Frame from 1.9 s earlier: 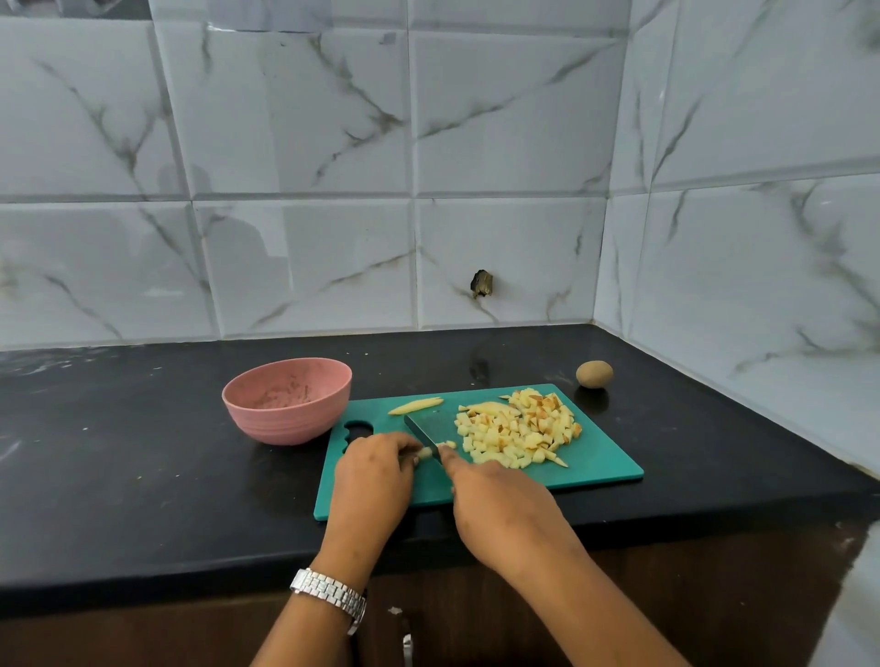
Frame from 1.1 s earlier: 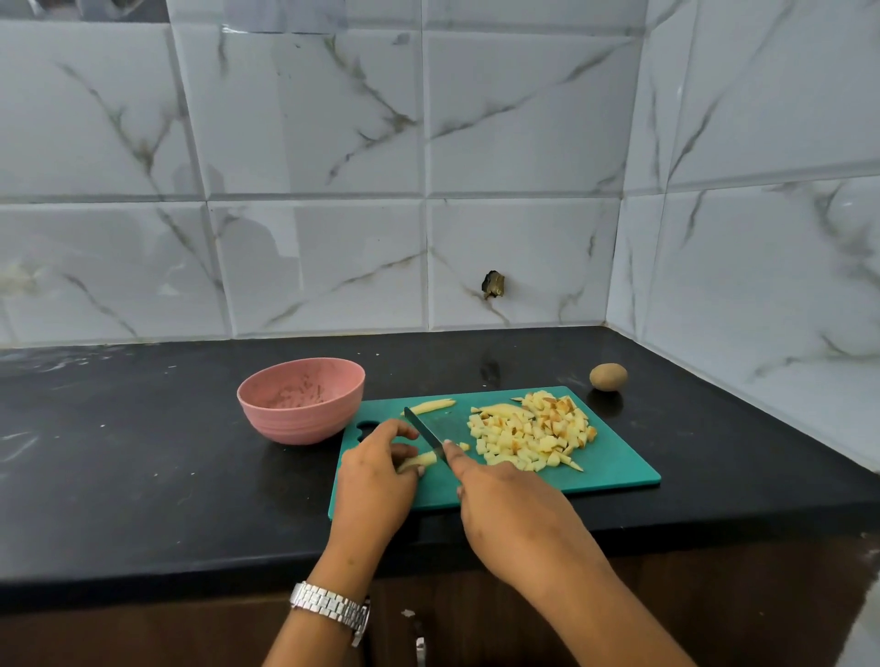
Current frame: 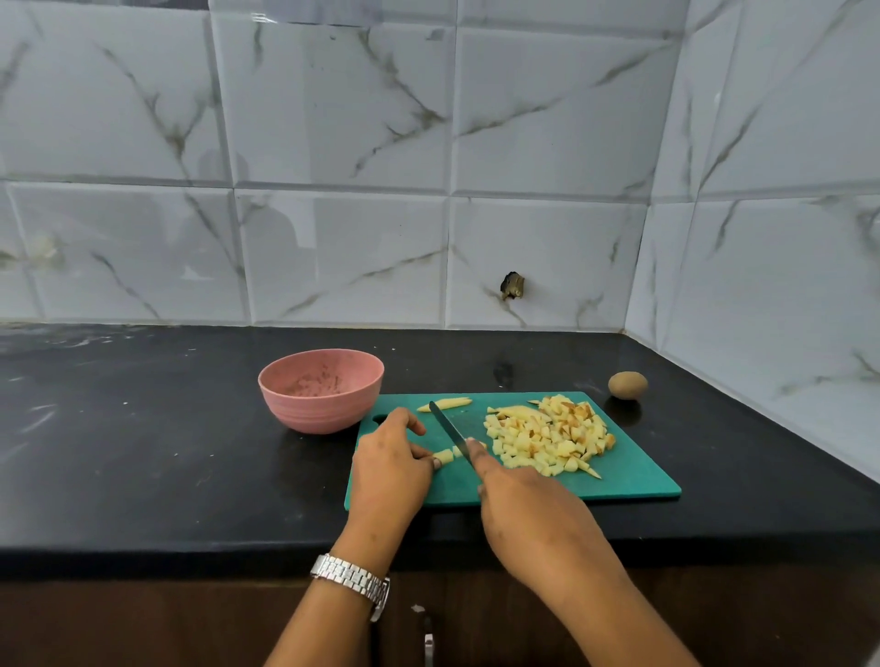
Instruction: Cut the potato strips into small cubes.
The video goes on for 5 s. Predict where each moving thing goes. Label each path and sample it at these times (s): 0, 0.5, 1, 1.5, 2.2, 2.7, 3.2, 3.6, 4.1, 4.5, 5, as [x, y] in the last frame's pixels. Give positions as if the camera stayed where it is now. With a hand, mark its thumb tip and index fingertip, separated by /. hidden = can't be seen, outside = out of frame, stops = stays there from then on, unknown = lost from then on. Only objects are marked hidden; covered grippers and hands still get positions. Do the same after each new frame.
black-handled kitchen knife: [465, 447] [457, 444] [444, 453] [440, 458] [443, 457] [496, 440] [487, 470] [534, 436] [521, 446] [517, 451] [494, 445]
long potato strip: [448, 404] [448, 404] [448, 404] [448, 404] [448, 404] [448, 404] [448, 404] [452, 402] [453, 408] [452, 408] [448, 447]
left hand: [438, 452]/[426, 429] [441, 450]/[415, 433] [431, 455]/[414, 439] [420, 458]/[407, 440] [421, 455]/[406, 436] [428, 437]/[440, 411] [417, 404]/[427, 378] [422, 396]/[435, 395] [430, 403]/[435, 402] [432, 403]/[433, 393] [422, 437]/[426, 433]
right hand: [485, 491]/[467, 416] [479, 485]/[460, 414] [475, 505]/[449, 429] [469, 508]/[445, 431] [465, 494]/[445, 428] [500, 451]/[492, 404] [491, 466]/[473, 431] [538, 438]/[528, 406] [529, 448]/[515, 412] [526, 452]/[512, 422] [500, 465]/[491, 411]

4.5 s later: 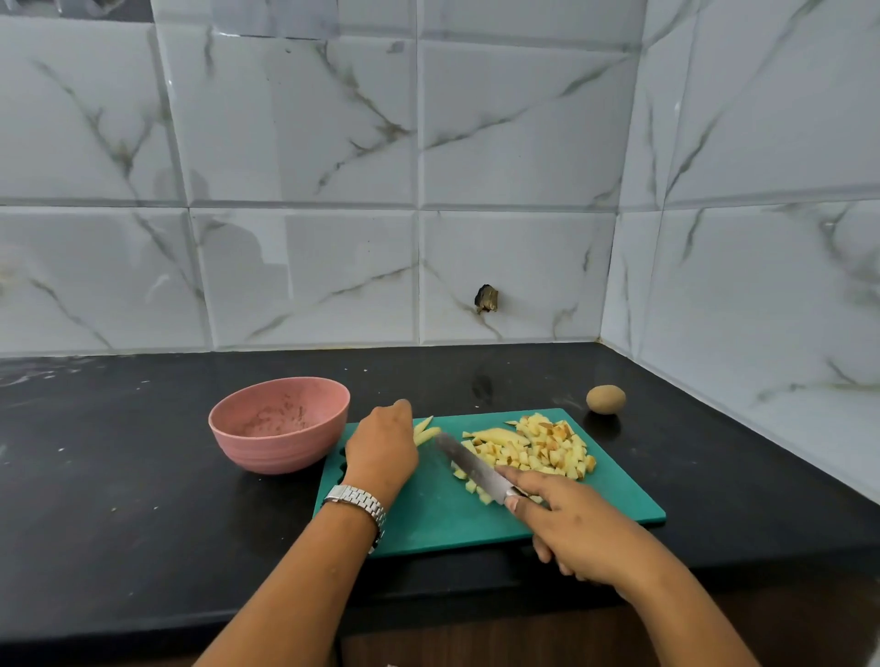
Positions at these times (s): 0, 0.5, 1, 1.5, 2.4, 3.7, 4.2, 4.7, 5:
black-handled kitchen knife: [494, 484] [468, 480] [464, 492] [453, 494] [436, 497] [423, 508] [420, 507] [412, 507] [410, 511]
long potato strip: [425, 436] [420, 481] [432, 485] [422, 489] [414, 494] [401, 503] [399, 506] [394, 506] hidden
left hand: [403, 431]/[405, 420] [392, 471]/[397, 465] [421, 469]/[430, 461] [409, 475]/[418, 466] [411, 478]/[415, 469] [395, 497]/[378, 481] [386, 501]/[380, 487] [379, 499]/[368, 481] [380, 498]/[365, 478]
right hand: [503, 486]/[487, 451] [475, 502]/[464, 442] [475, 518]/[458, 452] [469, 514]/[448, 455] [460, 525]/[435, 457] [451, 534]/[424, 470] [450, 544]/[420, 470] [447, 542]/[414, 469] [431, 540]/[408, 476]

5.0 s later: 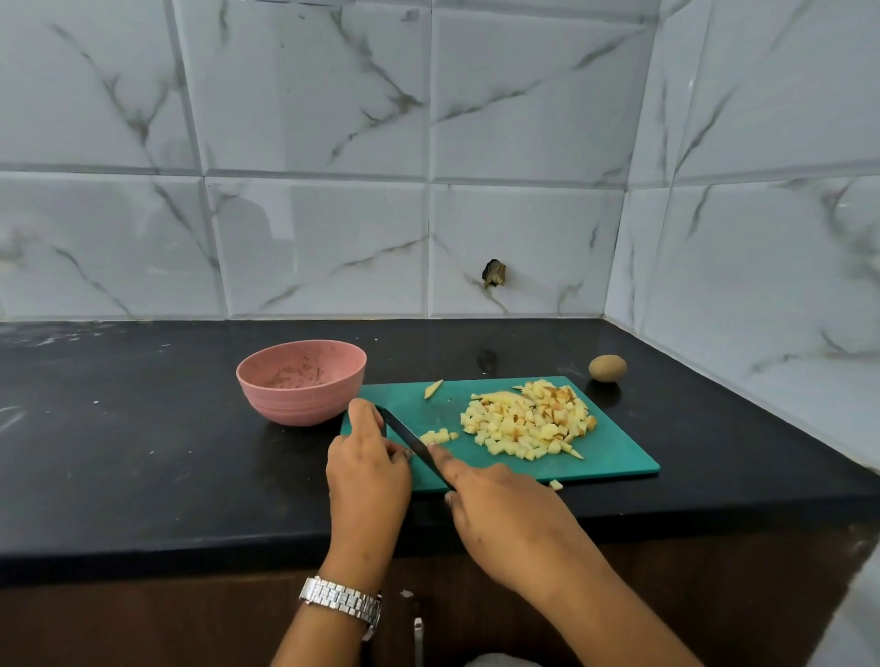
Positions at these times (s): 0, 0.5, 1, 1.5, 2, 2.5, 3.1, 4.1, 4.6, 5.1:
black-handled kitchen knife: [426, 455] [451, 463] [522, 427] [481, 445] [525, 420] [522, 433] [552, 383] [580, 375] [574, 378] [543, 407]
potato slice with skin: [502, 396] [502, 396] [502, 396] [502, 396] [502, 396] [502, 396] [502, 396] [477, 377] [476, 387] [464, 383]
left hand: [397, 447]/[384, 427] [396, 442]/[384, 425] [442, 418]/[432, 385] [435, 396]/[429, 380] [440, 411]/[440, 394] [429, 399]/[438, 375] [470, 376]/[481, 375] [460, 367]/[481, 373] [451, 373]/[471, 375] [449, 396]/[465, 384]
right hand: [445, 480]/[424, 425] [463, 483]/[445, 428] [532, 435]/[517, 398] [487, 450]/[470, 410] [535, 417]/[515, 393] [528, 436]/[510, 406] [559, 394]/[549, 361] [587, 399]/[585, 359] [567, 407]/[574, 361] [536, 487]/[539, 377]

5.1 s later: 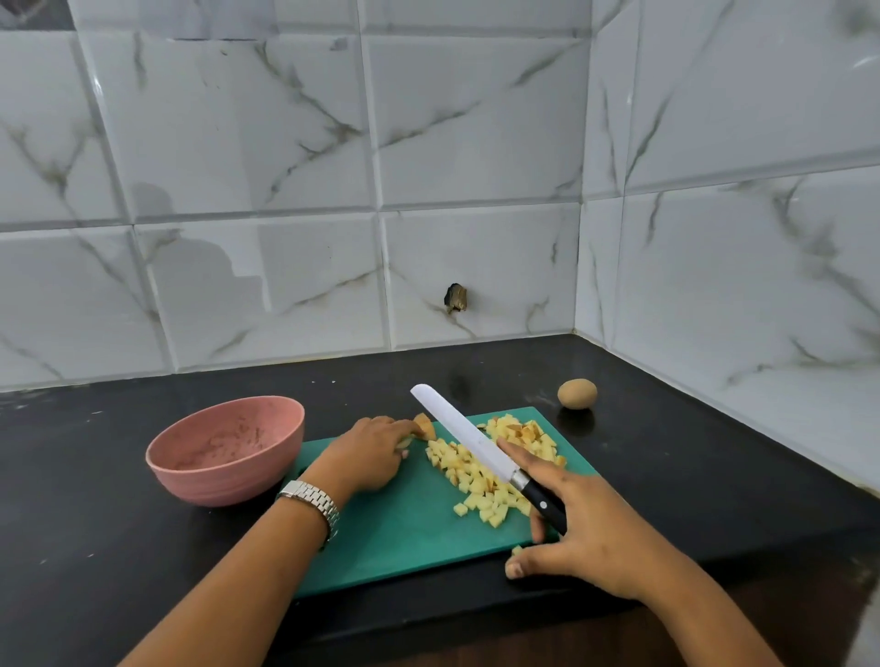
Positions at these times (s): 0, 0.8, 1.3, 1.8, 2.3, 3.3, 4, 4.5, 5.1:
black-handled kitchen knife: [496, 461] [484, 432] [454, 512] [452, 512] [421, 503] [404, 516] [396, 514] [392, 514] [388, 520]
thin tapered potato strip: [403, 446] [397, 489] [401, 493] [405, 502] [404, 503] [396, 508] [390, 507] hidden hidden
left hand: [404, 445]/[423, 428] [375, 485]/[404, 485] [374, 487]/[408, 461] [387, 490]/[405, 472] [381, 491]/[402, 478] [384, 486]/[389, 480] [380, 488]/[385, 482] [374, 493]/[380, 489] [366, 493]/[371, 486]
right hand: [494, 560]/[491, 425] [481, 487]/[491, 397] [463, 529]/[448, 467] [462, 527]/[446, 468] [466, 551]/[424, 470] [435, 558]/[410, 477] [433, 563]/[397, 478] [433, 575]/[394, 486] [419, 571]/[389, 488]

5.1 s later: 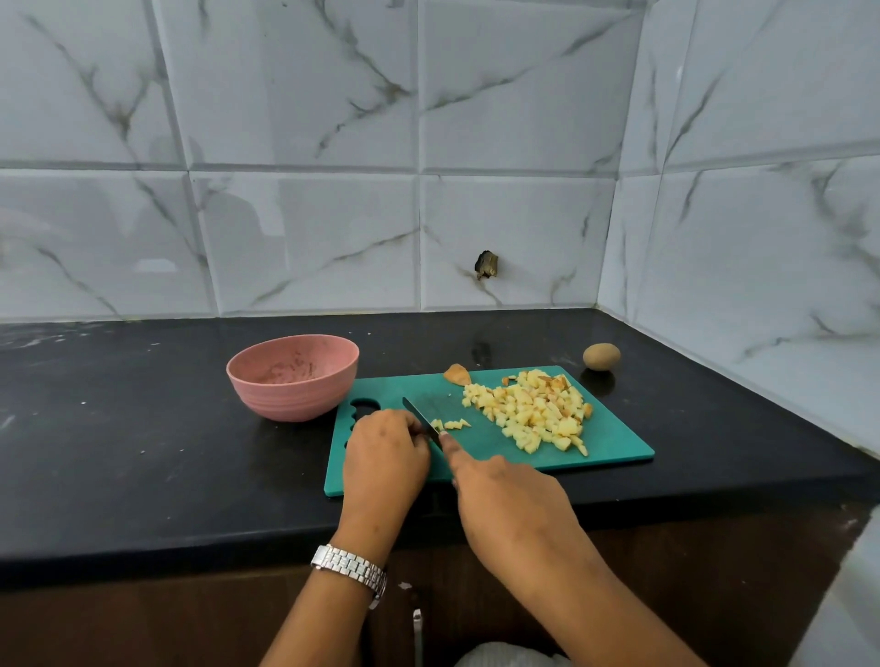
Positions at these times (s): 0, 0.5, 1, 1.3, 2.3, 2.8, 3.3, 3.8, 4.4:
black-handled kitchen knife: [440, 437] [439, 435] [432, 442] [443, 452] [517, 425] [512, 430] [516, 420] [496, 413] [485, 411]
potato slice with skin: [458, 374] [458, 374] [458, 374] [458, 374] [458, 374] [453, 387] [426, 400] [445, 416] [446, 412]
left hand: [418, 418]/[420, 414] [415, 425]/[422, 425] [410, 425]/[411, 427] [406, 418]/[403, 419] [428, 379]/[450, 360] [453, 382]/[463, 372] [420, 396]/[429, 384] [444, 410]/[436, 392] [446, 408]/[442, 405]
right hand: [466, 480]/[441, 412] [467, 471]/[440, 403] [474, 488]/[436, 416] [475, 494]/[446, 426] [527, 426]/[509, 398] [519, 432]/[502, 402] [523, 423]/[507, 389] [513, 428]/[494, 385] [502, 423]/[484, 383]

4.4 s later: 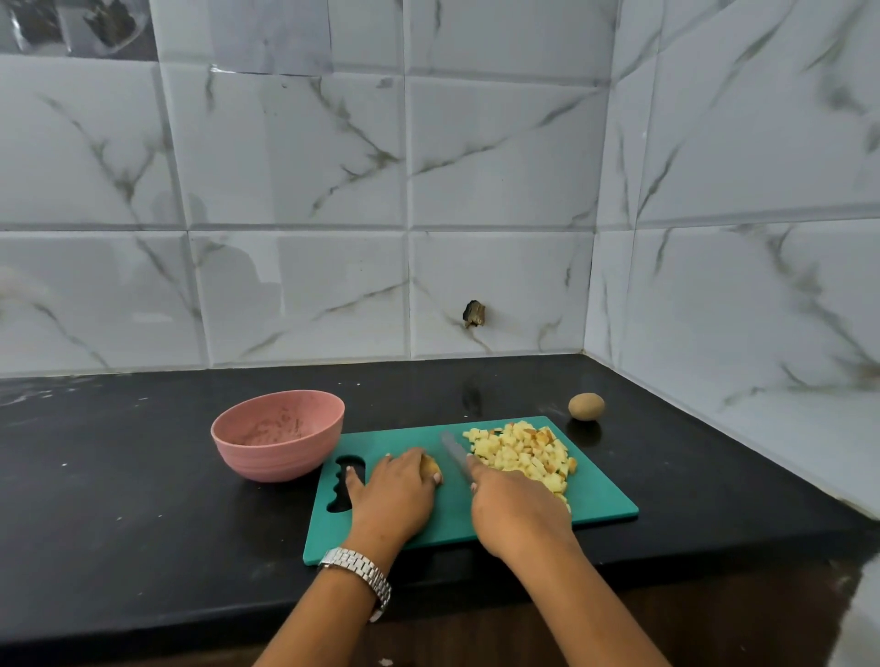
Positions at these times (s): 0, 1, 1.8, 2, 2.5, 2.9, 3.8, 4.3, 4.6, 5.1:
black-handled kitchen knife: [469, 469] [451, 476] [470, 503] [480, 492] [478, 482] [470, 478] [469, 492] [458, 488] [453, 491] [444, 486]
left hand: [431, 465]/[428, 461] [429, 467]/[428, 454] [428, 469]/[425, 460] [418, 470]/[418, 460] [443, 469]/[422, 446] [445, 471]/[427, 445] [424, 469]/[424, 452] [428, 469]/[424, 465] [425, 467]/[423, 460] [412, 470]/[422, 466]
right hand: [485, 482]/[468, 439] [471, 496]/[454, 443] [484, 516]/[468, 468] [489, 496]/[477, 462] [484, 478]/[473, 451] [473, 475]/[466, 450] [473, 491]/[465, 460] [461, 492]/[457, 449] [456, 498]/[451, 452] [456, 498]/[445, 450]

